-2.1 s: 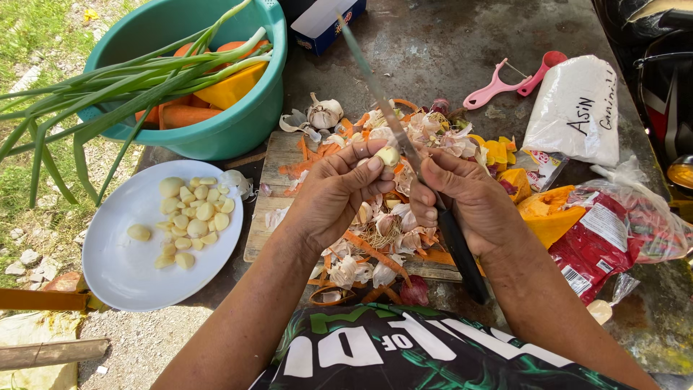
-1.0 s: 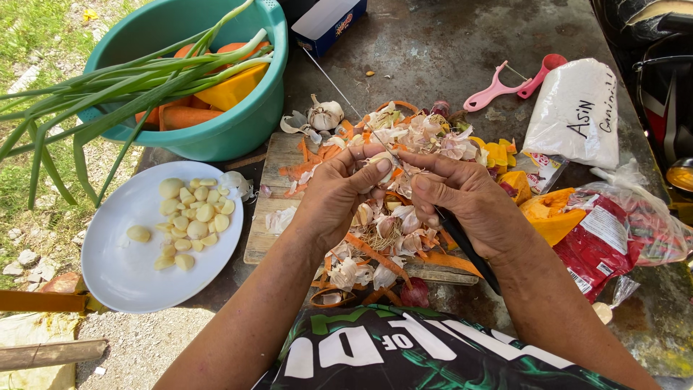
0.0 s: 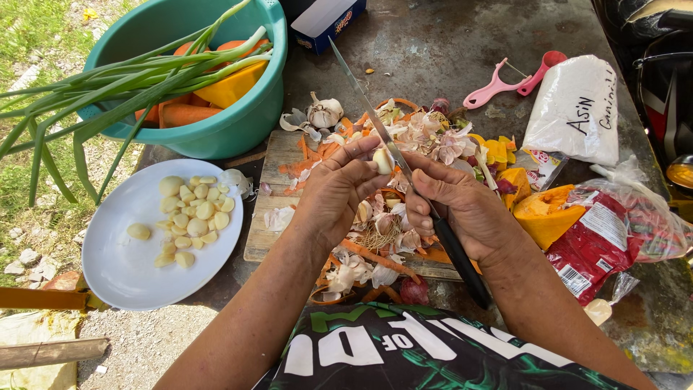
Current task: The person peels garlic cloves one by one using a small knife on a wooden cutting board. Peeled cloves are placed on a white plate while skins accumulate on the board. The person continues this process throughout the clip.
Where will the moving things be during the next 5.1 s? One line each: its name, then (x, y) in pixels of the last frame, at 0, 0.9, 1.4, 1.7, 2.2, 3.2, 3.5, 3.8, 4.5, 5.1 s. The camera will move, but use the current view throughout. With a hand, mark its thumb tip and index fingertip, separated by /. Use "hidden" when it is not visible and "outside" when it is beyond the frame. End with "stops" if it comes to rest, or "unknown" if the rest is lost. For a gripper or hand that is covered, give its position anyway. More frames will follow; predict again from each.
black-handled knife: (406, 170) (432, 192) (406, 184) (404, 185) (405, 178) (447, 155) (425, 171) (407, 178) (422, 171) (407, 178)
garlic clove: hidden (361, 208) (360, 206) (378, 170) (389, 168) (402, 181) (393, 174) (398, 185) (399, 179) (396, 170)
left hand: (370, 164)/(376, 144) (277, 212)/(267, 207) (348, 202)/(340, 205) (357, 166)/(371, 165) (378, 154)/(386, 150) (390, 176)/(408, 173) (388, 178)/(398, 167) (397, 183)/(397, 178) (398, 188)/(395, 153) (391, 174)/(391, 157)
right hand: (421, 175)/(397, 155) (431, 179)/(416, 171) (415, 194)/(400, 179) (412, 187)/(399, 176) (411, 193)/(403, 153) (459, 156)/(449, 155) (439, 183)/(421, 157) (422, 192)/(405, 175) (443, 170)/(427, 180) (426, 187)/(407, 169)

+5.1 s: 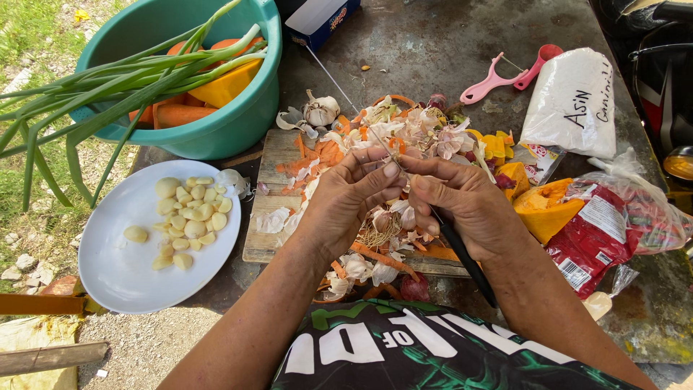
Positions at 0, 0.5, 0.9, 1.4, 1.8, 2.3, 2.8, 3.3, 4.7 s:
black-handled knife: (403, 173) (416, 169) (408, 179) (408, 176) (406, 176) (413, 173) (405, 179) (408, 179) (410, 173)
left hand: (387, 169)/(386, 153) (395, 178)/(383, 142) (393, 181)/(378, 139) (385, 175)/(382, 155) (385, 171)/(384, 158) (386, 173)/(384, 158) (385, 174)/(381, 154) (387, 177)/(377, 142) (381, 172)/(375, 149)
right hand: (423, 182)/(403, 164) (434, 172)/(408, 153) (420, 180)/(398, 168) (421, 182)/(404, 174) (425, 183)/(401, 169) (431, 171)/(413, 171) (420, 184)/(397, 167) (423, 182)/(398, 166) (429, 179)/(403, 162)

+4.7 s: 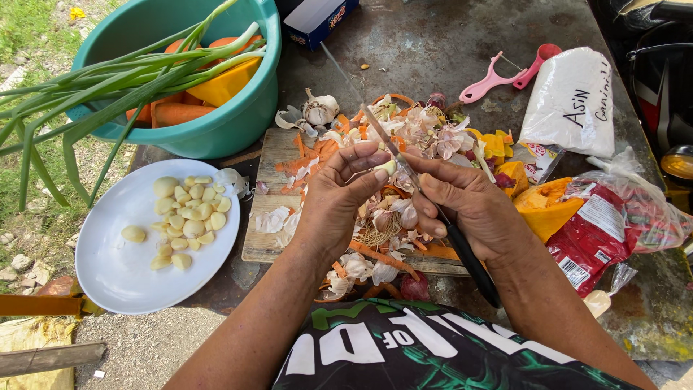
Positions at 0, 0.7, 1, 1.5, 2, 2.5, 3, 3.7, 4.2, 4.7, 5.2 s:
black-handled knife: (410, 173) (407, 179) (398, 182) (418, 171) (419, 169) (418, 165) (416, 173) (423, 174) (407, 178) stops
left hand: (381, 172)/(375, 149) (375, 169)/(375, 157) (373, 167)/(374, 159) (374, 166)/(379, 155) (375, 167)/(378, 153) (396, 178)/(395, 165) (383, 172)/(385, 156) (382, 171)/(380, 158) (387, 176)/(381, 166) (390, 177)/(380, 169) (390, 176)/(377, 171)
right hand: (429, 179)/(403, 162) (425, 192)/(400, 152) (414, 199)/(394, 166) (430, 179)/(409, 152) (431, 176)/(411, 149) (434, 173)/(411, 148) (430, 180)/(406, 151) (437, 170)/(410, 156) (421, 181)/(394, 157) (423, 180)/(393, 155) (426, 175)/(394, 155)

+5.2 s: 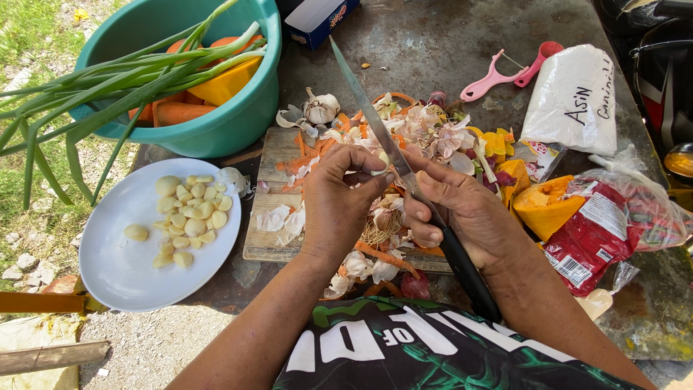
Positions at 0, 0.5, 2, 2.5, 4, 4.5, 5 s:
black-handled knife: (409, 179) (418, 178) (435, 194) (426, 192) (399, 183) (383, 192) (434, 191)
garlic clove: hidden hidden hidden hidden (359, 173) (357, 177) (381, 174)
partial garlic bulb with roots: (383, 219) (383, 219) (383, 219) (378, 197) (384, 224) stops
left hand: (392, 177)/(379, 172) (391, 174)/(379, 169) (367, 220)/(366, 197) (376, 171)/(363, 155) (353, 168)/(366, 172) (358, 170)/(367, 161) (370, 173)/(382, 161)
right hand: (429, 176)/(396, 155) (434, 169)/(404, 160) (428, 182)/(425, 180) (397, 194)/(389, 182) (387, 206)/(393, 199) (389, 210)/(377, 157) (429, 165)/(410, 147)

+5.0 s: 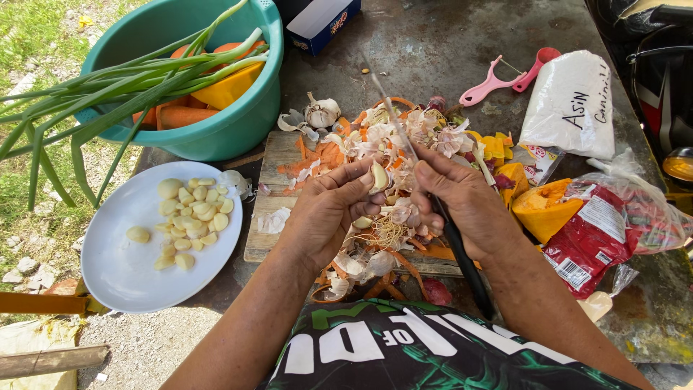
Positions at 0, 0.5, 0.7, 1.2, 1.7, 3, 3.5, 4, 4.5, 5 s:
black-handled knife: (431, 193) (402, 192) (392, 192) (389, 184) (402, 181) (415, 206) (409, 198) stops
garlic clove: (378, 177) (359, 163) (363, 165) (366, 170) (381, 179) (374, 164) (387, 170) (390, 174) (393, 188) (392, 185)
left hand: (367, 176)/(379, 164) (357, 163)/(353, 161) (361, 168)/(360, 160) (372, 166)/(373, 163) (392, 183)/(387, 172) (367, 172)/(367, 149) (373, 181)/(377, 160) (383, 181)/(388, 158) (390, 197)/(382, 188) (388, 196)/(386, 178)
right hand: (425, 167)/(406, 149) (400, 193)/(386, 161) (388, 202)/(376, 160) (391, 195)/(374, 162) (400, 180)/(396, 181) (414, 190)/(394, 164) (408, 191)/(390, 168) (410, 196)/(393, 174) (407, 200)/(386, 184) (412, 199)/(393, 175)

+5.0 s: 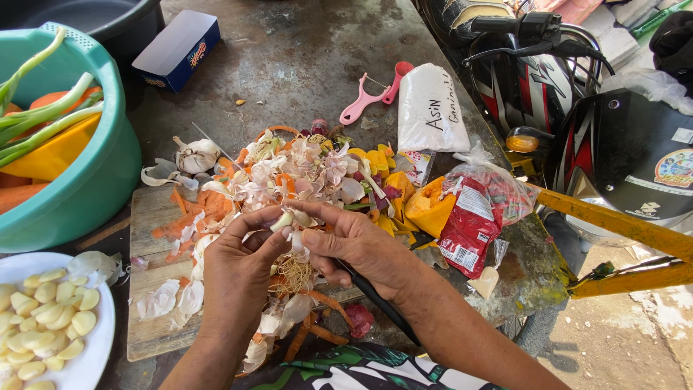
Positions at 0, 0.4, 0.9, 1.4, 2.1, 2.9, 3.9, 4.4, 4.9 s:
black-handled knife: (309, 235) (309, 235) (299, 225) (300, 237) (306, 238) (306, 237) (312, 230) (316, 237) (305, 243)
garlic clove: (288, 220) (284, 224) (284, 227) (279, 227) (274, 221) (280, 224) (281, 226) hidden hidden
left hand: (286, 233)/(281, 214) (287, 232)/(282, 224) (291, 236)/(287, 227) (280, 231)/(278, 233) (268, 227)/(267, 217) (274, 225)/(277, 215) (272, 225)/(283, 211) (156, 222)/(170, 223) (55, 263)/(64, 253)

